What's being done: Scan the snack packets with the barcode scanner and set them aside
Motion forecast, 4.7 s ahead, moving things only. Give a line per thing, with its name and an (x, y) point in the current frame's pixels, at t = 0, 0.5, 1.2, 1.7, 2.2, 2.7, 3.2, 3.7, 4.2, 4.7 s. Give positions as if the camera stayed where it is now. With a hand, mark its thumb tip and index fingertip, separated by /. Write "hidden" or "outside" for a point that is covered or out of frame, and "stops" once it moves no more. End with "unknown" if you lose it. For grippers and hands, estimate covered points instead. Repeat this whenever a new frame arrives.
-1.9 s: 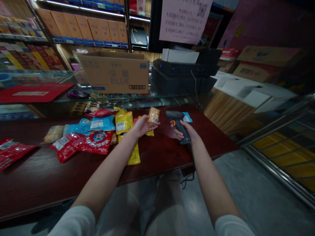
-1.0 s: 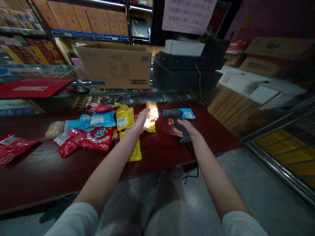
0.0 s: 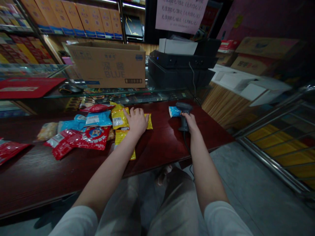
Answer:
black handheld barcode scanner: (184, 115) (192, 113) (187, 114) (175, 118) (174, 119) (177, 118) (169, 117) (150, 116) (125, 108) (126, 117)
light blue snack packet: (174, 111) (177, 111) (165, 110) (149, 108) (149, 109) (140, 109) (127, 116) (127, 116) (127, 116) (134, 117)
left hand: (149, 115)/(147, 112) (172, 116)/(170, 105) (162, 117)/(158, 105) (147, 117)/(142, 103) (146, 118)/(142, 104) (140, 112)/(135, 108) (155, 113)/(155, 115) (154, 113)/(153, 111) (124, 98)/(136, 108) (127, 108)/(136, 118)
right hand: (182, 113)/(183, 114) (191, 110)/(188, 110) (186, 111)/(183, 111) (175, 119)/(169, 118) (173, 120)/(170, 119) (176, 118)/(172, 118) (170, 117)/(168, 117) (147, 124)/(152, 115) (154, 115)/(158, 110) (149, 116)/(153, 115)

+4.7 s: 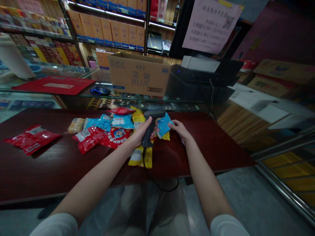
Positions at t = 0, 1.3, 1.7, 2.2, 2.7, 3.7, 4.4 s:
black handheld barcode scanner: (150, 123) (158, 129) (159, 130) (150, 123) (145, 120) (146, 121) (154, 128)
light blue snack packet: (164, 125) (177, 119) (178, 119) (187, 121) (195, 127) (202, 129) (202, 129)
yellow snack packet: (166, 136) (166, 136) (166, 136) (166, 136) (166, 136) (179, 117) (175, 119)
left hand: (153, 115)/(158, 125) (164, 127)/(164, 134) (165, 128)/(163, 134) (153, 115)/(158, 125) (145, 109)/(153, 118) (148, 112)/(154, 120) (158, 122)/(159, 132)
right hand: (168, 124)/(170, 124) (185, 114)/(181, 114) (185, 114)/(182, 114) (199, 115)/(195, 115) (196, 122)/(204, 118) (180, 119)/(185, 115) (178, 118)/(180, 116)

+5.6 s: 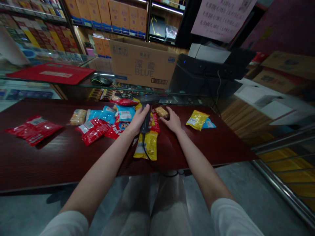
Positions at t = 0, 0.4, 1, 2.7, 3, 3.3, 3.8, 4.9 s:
black handheld barcode scanner: (147, 111) (146, 109) (157, 117) (135, 109) (131, 108) (132, 110) (153, 124) (131, 111)
small tan cracker packet: (161, 112) (170, 110) (176, 109) (182, 121) stops
yellow snack packet: hidden hidden hidden (142, 122) (142, 121) (165, 126) (198, 124) (201, 132)
left hand: (150, 101)/(152, 111) (148, 100)/(151, 109) (160, 111)/(163, 122) (134, 103)/(143, 113) (128, 100)/(139, 111) (130, 99)/(140, 111) (155, 119)/(158, 128) (129, 97)/(140, 106)
right hand: (161, 117)/(166, 109) (174, 113)/(175, 112) (177, 116)/(178, 108) (149, 113)/(150, 113) (150, 119)/(152, 119) (170, 119)/(173, 120) (190, 124)/(195, 125) (196, 126)/(201, 120)

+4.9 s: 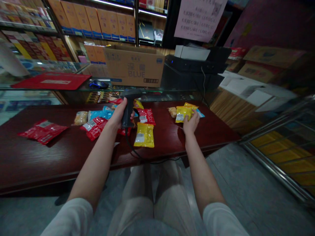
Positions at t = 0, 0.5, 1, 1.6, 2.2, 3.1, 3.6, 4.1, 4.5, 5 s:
black handheld barcode scanner: (128, 107) (130, 107) (133, 107) (148, 118) (147, 123) (143, 111) (134, 107) (143, 113) (150, 118) (146, 114)
yellow snack packet: (144, 135) (144, 135) (144, 135) (144, 135) (144, 135) (144, 135) (154, 121) (174, 110) stops
small red snack packet: (146, 117) (143, 115) (165, 108) (174, 109) (179, 107) (188, 104) stops
left hand: (125, 95)/(136, 103) (127, 97)/(136, 106) (131, 98)/(140, 108) (150, 112)/(153, 119) (150, 117)/(151, 122) (143, 102)/(150, 111) (133, 98)/(140, 109) (145, 107)/(149, 118) (152, 114)/(153, 122) (149, 111)/(151, 118)
right hand: (187, 116)/(191, 111) (147, 117)/(153, 117) (167, 110)/(173, 109) (177, 110)/(181, 109) (180, 109)/(185, 107) (165, 113)/(166, 112) (153, 117)/(157, 115) (178, 107)/(183, 106) stops

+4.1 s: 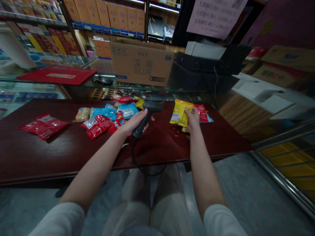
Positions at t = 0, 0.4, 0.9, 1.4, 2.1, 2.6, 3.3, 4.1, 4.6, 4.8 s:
black handheld barcode scanner: (146, 115) (154, 120) (150, 116) (122, 87) (127, 98) (128, 99) (129, 102) (153, 112) (151, 113) (147, 110)
yellow snack packet: (181, 113) (180, 114) (180, 114) (172, 122) (172, 122) (171, 119) (177, 120) stops
yellow snack packet: (140, 104) (140, 104) (140, 104) (140, 104) (140, 104) (140, 104) (149, 102) (173, 99) (172, 101) (187, 104)
left hand: (149, 108)/(153, 120) (157, 117)/(157, 125) (153, 113)/(155, 121) (124, 84)/(130, 87) (128, 94)/(134, 96) (129, 95)/(135, 98) (132, 97)/(136, 102) (158, 108)/(160, 115) (158, 108)/(158, 116) (152, 104)/(154, 113)
right hand: (185, 109)/(190, 109) (183, 110)/(188, 109) (183, 110)/(190, 107) (190, 113)/(192, 107) (187, 112)/(190, 106) (170, 121)/(171, 119) (151, 110)/(155, 107) (171, 113)/(177, 110) (172, 111)/(177, 108) (187, 109)/(193, 103)

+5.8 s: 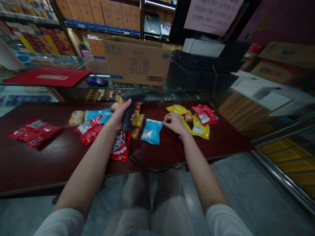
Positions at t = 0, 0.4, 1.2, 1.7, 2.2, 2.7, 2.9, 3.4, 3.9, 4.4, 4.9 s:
black handheld barcode scanner: (129, 108) (135, 113) (149, 121) (135, 112) (139, 105) (138, 98) (129, 109) (133, 115) (135, 116) stops
light blue snack packet: (152, 131) (171, 112) (172, 114) (185, 110) (187, 113) (184, 114) stops
small tan cracker packet: (135, 133) (135, 133) (135, 133) (135, 133) (135, 133) (135, 133) (148, 124) (156, 112) (158, 111) stops
left hand: (134, 98)/(138, 102) (141, 103)/(144, 109) (156, 117)/(154, 126) (139, 102)/(144, 110) (137, 93)/(145, 103) (136, 87)/(145, 99) (128, 98)/(138, 109) (133, 108)/(142, 115) (137, 109)/(142, 117) stops
right hand: (162, 123)/(165, 124) (182, 107)/(183, 109) (183, 108)/(183, 108) (196, 106)/(198, 105) (175, 112)/(177, 104) (161, 118)/(160, 114) (148, 129)/(149, 120) (163, 112)/(164, 111) (166, 113)/(158, 114) stops

